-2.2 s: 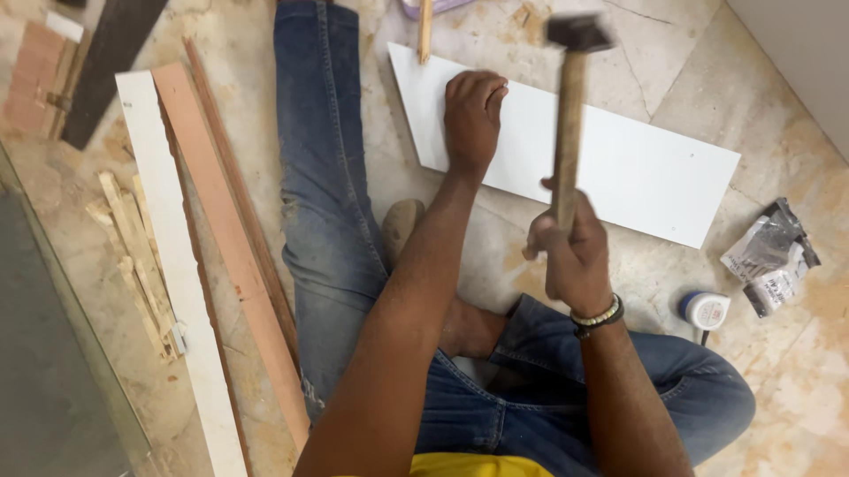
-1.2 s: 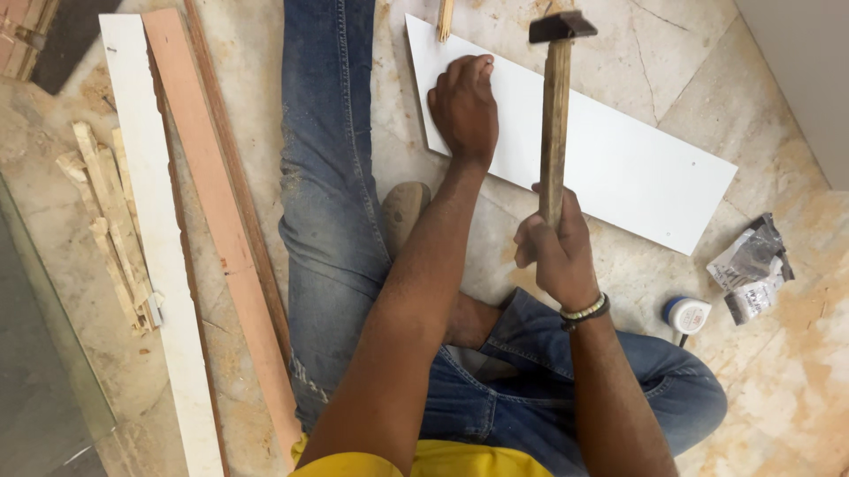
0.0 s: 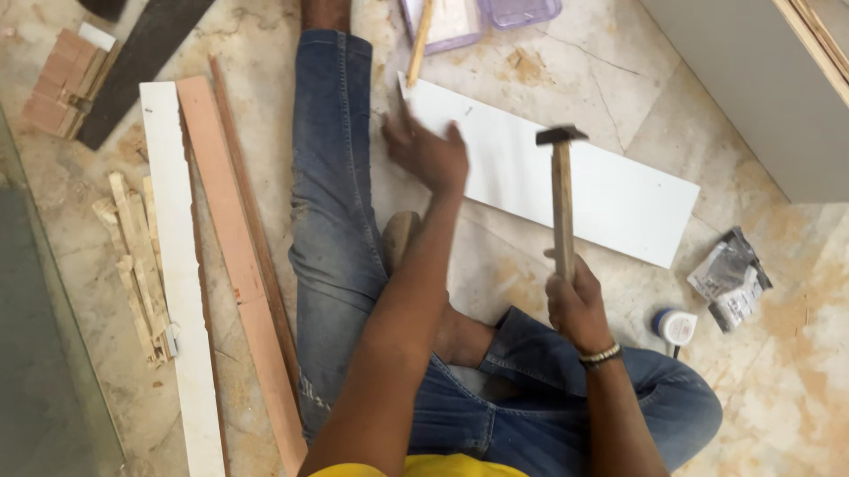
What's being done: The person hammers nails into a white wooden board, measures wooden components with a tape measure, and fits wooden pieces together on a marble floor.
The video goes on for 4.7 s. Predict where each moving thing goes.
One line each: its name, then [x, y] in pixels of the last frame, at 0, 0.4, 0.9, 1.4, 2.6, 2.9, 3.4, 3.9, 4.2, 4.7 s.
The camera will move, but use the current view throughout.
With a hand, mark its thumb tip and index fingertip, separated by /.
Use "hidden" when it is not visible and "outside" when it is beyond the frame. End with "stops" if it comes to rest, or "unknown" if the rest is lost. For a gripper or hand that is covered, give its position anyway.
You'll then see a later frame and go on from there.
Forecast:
hammer with wooden handle: [562, 205] [573, 259] [570, 188] [593, 182] [554, 189] [602, 196] [579, 191] [535, 194] [736, 268] [734, 309]
thick white nailed board with angled end: [547, 172] [567, 203] [614, 180] [602, 191] [584, 187] [586, 185] [592, 184] [596, 184] [600, 184] [603, 182]
left hand: [455, 125]/[413, 97] [471, 185]/[420, 165] [519, 81]/[501, 83] [497, 109]/[478, 118] [492, 93]/[474, 111] [490, 96]/[473, 119] [489, 99]/[475, 118] [491, 97]/[471, 117] [489, 98]/[470, 118] [490, 93]/[473, 112]
right hand: [555, 277]/[546, 254] [557, 318]/[555, 293] [542, 264]/[538, 249] [540, 251]/[535, 243] [526, 266]/[520, 268] [560, 274]/[555, 272] [504, 256]/[500, 254] [539, 253]/[533, 251] [582, 273]/[581, 265] [571, 277]/[572, 270]

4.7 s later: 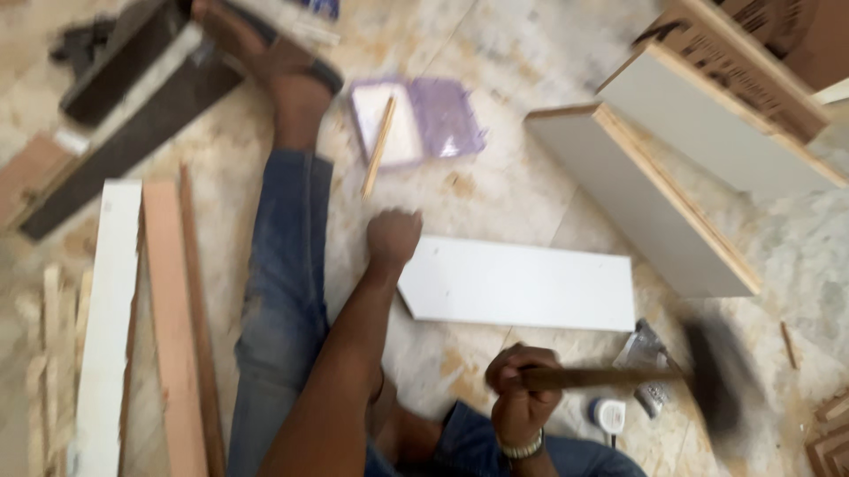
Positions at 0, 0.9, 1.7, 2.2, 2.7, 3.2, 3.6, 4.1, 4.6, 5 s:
hammer with wooden handle: [624, 378] [649, 280] [483, 292] [477, 304] [505, 295] [706, 439] outside [637, 469] stops
thick white nailed board with angled end: [515, 284] [510, 282] [513, 289] [514, 294] [507, 289] [494, 292] [496, 292] [501, 307] [522, 291] [522, 291]
blue and white tape measure: [609, 415] [609, 415] [609, 415] [609, 415] [609, 415] [609, 415] [609, 415] [587, 437] [535, 372] [539, 355]
left hand: [420, 214]/[406, 228] [419, 214]/[406, 229] [423, 216]/[410, 231] [424, 220]/[411, 234] [415, 219]/[402, 232] [429, 269]/[415, 254] [414, 272]/[409, 261] [469, 358]/[476, 298] [487, 342]/[474, 343] [473, 325]/[469, 316]
right hand: [499, 364]/[499, 356] [566, 352]/[547, 341] [477, 344]/[475, 345] [462, 366]/[458, 359] [493, 352]/[491, 361] outside/[661, 472] outside [552, 432]/[575, 414] [506, 358]/[495, 339] [503, 349]/[498, 335]

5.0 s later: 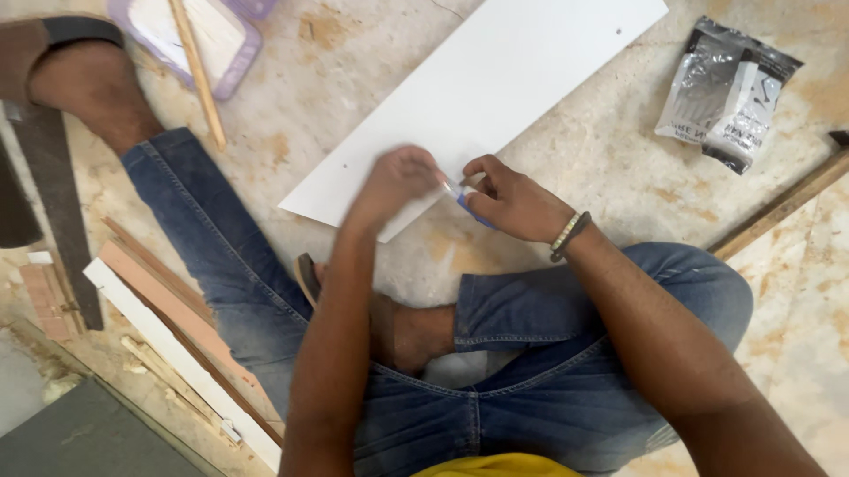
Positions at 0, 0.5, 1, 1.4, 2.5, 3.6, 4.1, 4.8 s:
thick white nailed board with angled end: [478, 93] [451, 112] [441, 132] [447, 124] [452, 112] [464, 116] [465, 91] [443, 126]
blue and white tape measure: [474, 208] [479, 229] [476, 230] [478, 229] [585, 1] [667, 113] [445, 280] [397, 295]
left hand: [439, 180]/[433, 171] [390, 85]/[385, 86] [397, 93]/[376, 102] [392, 94]/[377, 96] [400, 111]/[382, 111] [404, 108]/[386, 113] [314, 170]/[309, 164] [325, 156]/[321, 154]
right hand: [467, 199]/[472, 175] [474, 199]/[482, 211] [478, 200]/[482, 208] [476, 203]/[480, 209] outside [640, 85]/[658, 91] [442, 243]/[453, 249] [426, 246]/[445, 264]

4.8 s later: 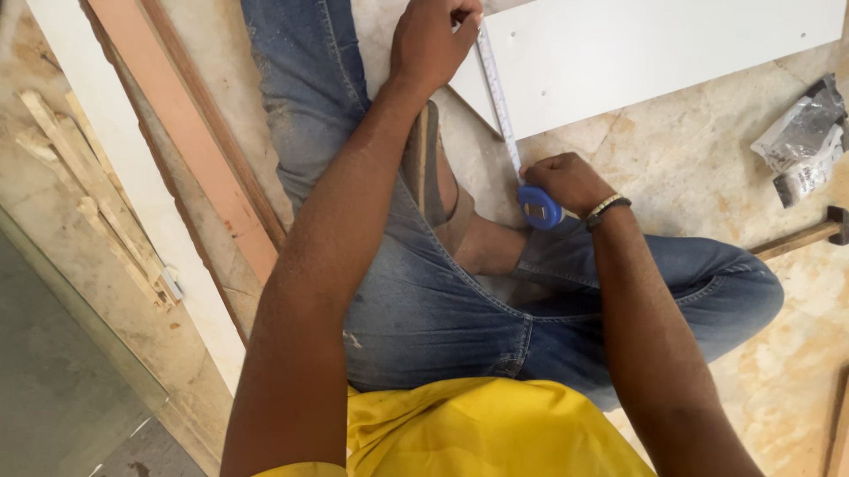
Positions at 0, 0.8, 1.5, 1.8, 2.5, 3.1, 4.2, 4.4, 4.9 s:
thick white nailed board with angled end: [637, 46] [586, 52] [579, 38] [576, 49] [649, 71] [800, 50] [821, 67] stops
blue and white tape measure: [539, 205] [537, 212] [633, 217] [629, 206] [621, 180] stops
white-faced plywood board printed 'Full Co': hidden hidden outside outside outside outside outside outside [678, 55]
left hand: [480, 15]/[474, 10] [453, 70]/[466, 17] [470, 156]/[509, 38] [491, 158]/[531, 56] [583, 127]/[645, 53] [836, 2]/outside outside outside [565, 65]/[583, 7]
right hand: [525, 171]/[534, 197] [523, 176]/[532, 200] [629, 170]/[631, 180] [627, 131]/[632, 124] [714, 102]/[670, 100] [686, 96]/[672, 91] [639, 114]/[627, 103] [633, 110]/[623, 99] [650, 101]/[655, 76]

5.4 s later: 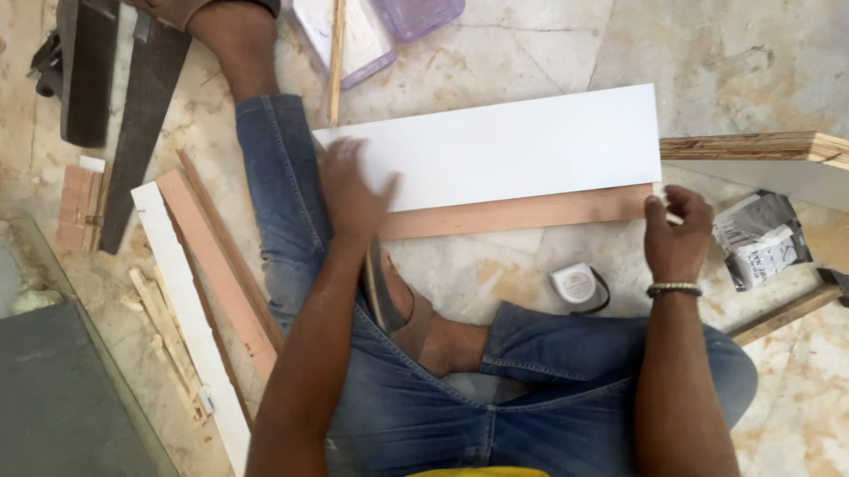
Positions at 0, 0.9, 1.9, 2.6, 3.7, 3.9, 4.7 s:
white-faced plywood board printed 'OK Bla': [497, 148] [505, 171] [517, 112] [535, 118] [506, 141] [504, 144] [518, 92]
white-faced plywood board printed 'Full Co': [517, 213] [525, 229] [538, 221] stops
left hand: [395, 178]/[362, 142] [381, 144]/[334, 125] [361, 136]/[352, 120] [402, 145]/[357, 115] [383, 130]/[343, 114] [386, 136]/[348, 120] [384, 143]/[363, 126]
right hand: [648, 201]/[657, 196] [651, 211]/[666, 211] [617, 105]/[652, 63] [672, 98]/[708, 73] [544, 207]/[558, 130] [543, 202]/[555, 128] [558, 54]/[570, 51]

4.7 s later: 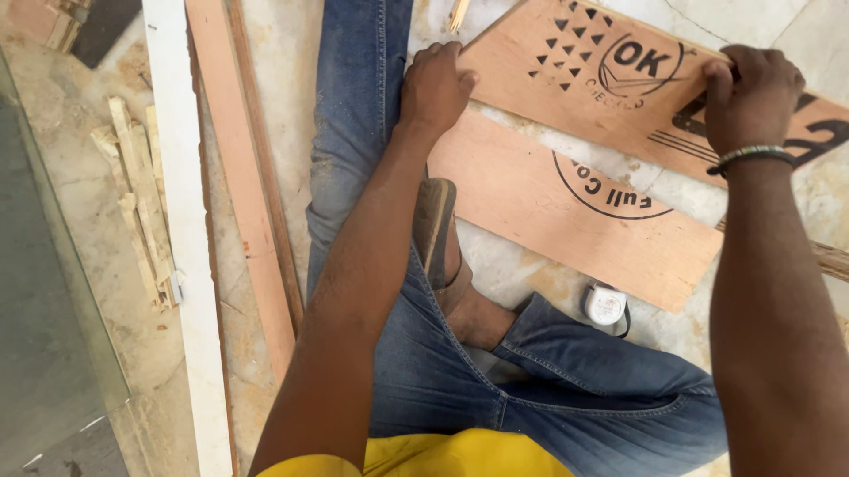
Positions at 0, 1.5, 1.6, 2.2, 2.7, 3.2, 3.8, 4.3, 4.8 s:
white-faced plywood board printed 'Full Co': [570, 205] [559, 195] [558, 195] [551, 190] [548, 192] [571, 206] [598, 218] [584, 197] [627, 33]
left hand: [475, 77]/[457, 45] [478, 107]/[452, 50] [478, 106]/[450, 47] [476, 112]/[447, 49] [477, 94]/[445, 40] [491, 84]/[459, 48] [570, 215]/[557, 180] [601, 219]/[611, 197] [694, 76]/[697, 31]
right hand: [717, 64]/[726, 66] [677, 250]/[702, 253] [677, 249]/[702, 252] [675, 243]/[698, 247] [692, 251]/[697, 256] [760, 268]/[730, 269] [800, 325]/[795, 314] [704, 463]/[723, 473] [718, 444]/[741, 459]

